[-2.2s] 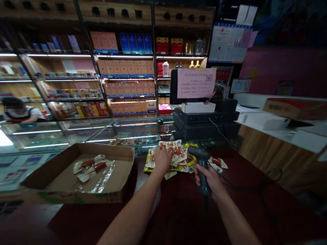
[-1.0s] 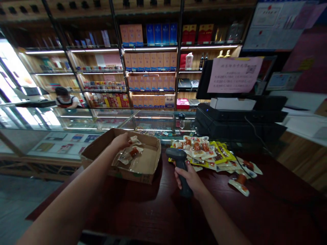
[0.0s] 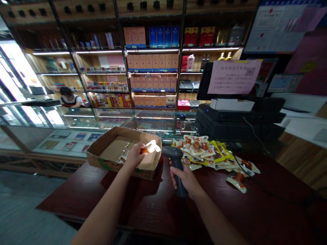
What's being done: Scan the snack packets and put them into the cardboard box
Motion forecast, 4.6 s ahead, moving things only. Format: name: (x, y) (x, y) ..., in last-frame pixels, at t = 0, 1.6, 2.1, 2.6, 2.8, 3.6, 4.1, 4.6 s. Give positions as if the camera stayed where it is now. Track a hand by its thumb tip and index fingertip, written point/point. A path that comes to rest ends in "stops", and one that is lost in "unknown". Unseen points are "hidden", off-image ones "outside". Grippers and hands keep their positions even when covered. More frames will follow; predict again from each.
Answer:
black handheld barcode scanner: (177, 168) (209, 165) (183, 165) (178, 169) (172, 171) (171, 172) (211, 167) (225, 170)
white and orange snack packet: (148, 148) (171, 143) (165, 149) stops
white and orange snack packet: (135, 149) (135, 149) (136, 150) (142, 140) (144, 141) (147, 142) (176, 139) (177, 143)
left hand: (145, 153)/(145, 149) (172, 140)/(169, 137) (138, 150)/(135, 149) (142, 142)/(142, 142) (145, 146)/(145, 140) (149, 144)/(152, 142) (177, 143)/(177, 142) (180, 146)/(172, 143)
right hand: (170, 166)/(171, 164) (203, 161)/(203, 161) (178, 164)/(179, 163) (172, 167)/(173, 165) (166, 171)/(166, 167) (165, 171)/(166, 168) (204, 163)/(203, 162) (219, 165)/(217, 165)

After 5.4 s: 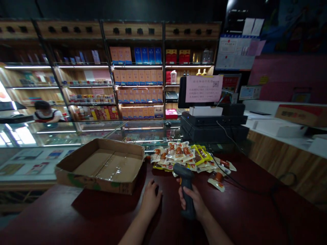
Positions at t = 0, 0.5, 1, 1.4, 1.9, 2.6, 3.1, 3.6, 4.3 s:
black handheld barcode scanner: (186, 189) (187, 188) (185, 190) (175, 188) (175, 188) (173, 184) (160, 176) (165, 177) (177, 175)
white and orange snack packet: (158, 152) (157, 154) (157, 155) (159, 162) (159, 162) (155, 158) (124, 142) (125, 155) (126, 172)
left hand: (159, 191)/(159, 185) (152, 159)/(153, 164) (150, 163)/(149, 165) (151, 169)/(150, 171) (151, 169)/(151, 171) (145, 165)/(146, 167) (112, 156)/(113, 150) unknown
right hand: (184, 187)/(179, 181) (184, 187)/(180, 182) (182, 189)/(177, 184) (170, 192)/(168, 184) (171, 190)/(169, 185) (169, 184)/(166, 179) (156, 176)/(154, 171) (161, 177)/(159, 173) (174, 174)/(171, 171)

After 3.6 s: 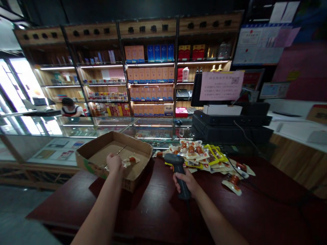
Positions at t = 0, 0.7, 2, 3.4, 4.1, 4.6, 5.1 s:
black handheld barcode scanner: (179, 173) (191, 172) (189, 173) (196, 173) (190, 177) stops
white and orange snack packet: (159, 154) (163, 154) (158, 153) (128, 166) stops
white and orange snack packet: (140, 150) (139, 166) stops
white and orange snack packet: hidden hidden hidden (174, 154) (174, 153) (175, 153) (169, 149)
right hand: (176, 173)/(172, 168) (188, 171)/(184, 168) (186, 173)/(183, 170) (192, 173)/(190, 169) (187, 179)/(183, 173) (185, 179)/(183, 174) (187, 177)/(183, 172)

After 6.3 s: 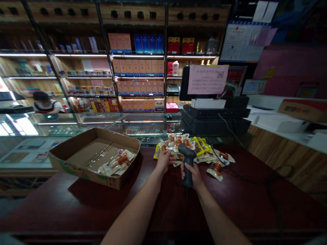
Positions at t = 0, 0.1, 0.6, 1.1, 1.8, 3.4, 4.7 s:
black handheld barcode scanner: (188, 163) (188, 163) (181, 168) (179, 172) (178, 171) (181, 165) (182, 164)
white and orange snack packet: (163, 148) (164, 147) (162, 146) (161, 149) (159, 149) (109, 157) (109, 157)
left hand: (172, 149)/(172, 153) (173, 147)/(173, 151) (154, 153)/(154, 153) (153, 158)/(153, 159) (151, 157)/(151, 158) (160, 153)/(158, 156) (147, 152)/(147, 153)
right hand: (185, 163)/(183, 161) (185, 163)/(183, 160) (178, 169)/(174, 164) (176, 173)/(172, 168) (175, 173)/(172, 168) (177, 165)/(175, 161) (178, 164)/(177, 162)

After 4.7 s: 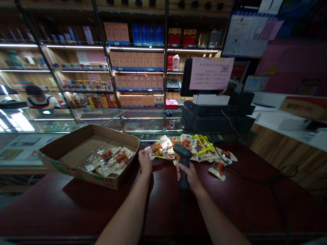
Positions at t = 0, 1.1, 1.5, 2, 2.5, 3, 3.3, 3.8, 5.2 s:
black handheld barcode scanner: (184, 164) (159, 171) (181, 165) (177, 167) (177, 168) (178, 166) (178, 166) (172, 166) (182, 166)
white and orange snack packet: (158, 147) (108, 158) (108, 158) (108, 158) (108, 158) (108, 158) (108, 158) hidden hidden
yellow snack packet: (162, 150) (162, 150) (159, 150) (157, 149) (159, 142) (161, 142) (161, 142) (130, 144) (117, 167)
left hand: (147, 150)/(146, 151) (111, 154)/(102, 145) unknown
right hand: (180, 163)/(178, 161) (154, 173)/(153, 166) (176, 164)/(176, 167) (173, 167)/(171, 162) (173, 168)/(171, 163) (174, 166)/(173, 163) (174, 166)/(172, 162) (168, 167)/(165, 162) (177, 166)/(176, 162)

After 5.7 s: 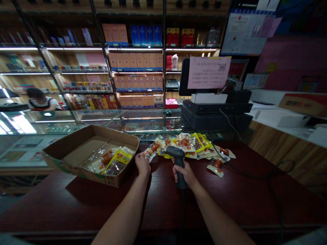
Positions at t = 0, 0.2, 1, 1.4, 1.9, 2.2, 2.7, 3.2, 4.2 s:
black handheld barcode scanner: (179, 165) (179, 164) (179, 165) (175, 168) (176, 167) (176, 167) (159, 168) (162, 169) (183, 162)
white and orange snack packet: (153, 149) (156, 148) (151, 146) (163, 146) (163, 145) (161, 143) (117, 145) (119, 150) (122, 161)
white and orange snack packet: hidden hidden hidden hidden hidden hidden (165, 144) (165, 144) (155, 147)
left hand: (141, 152)/(142, 154) (145, 152)/(144, 152) (143, 151)/(146, 151) (155, 152)/(156, 150) (156, 151)/(157, 149) (153, 150)/(154, 148) (109, 157)/(110, 153) (127, 152)/(127, 150) (147, 149)/(148, 149)
right hand: (174, 165)/(173, 161) (175, 165)/(174, 161) (175, 165)/(173, 161) (171, 170)/(169, 164) (172, 169)/(170, 165) (173, 167)/(170, 162) (155, 170)/(153, 164) (158, 172)/(156, 165) (178, 163)/(179, 161)

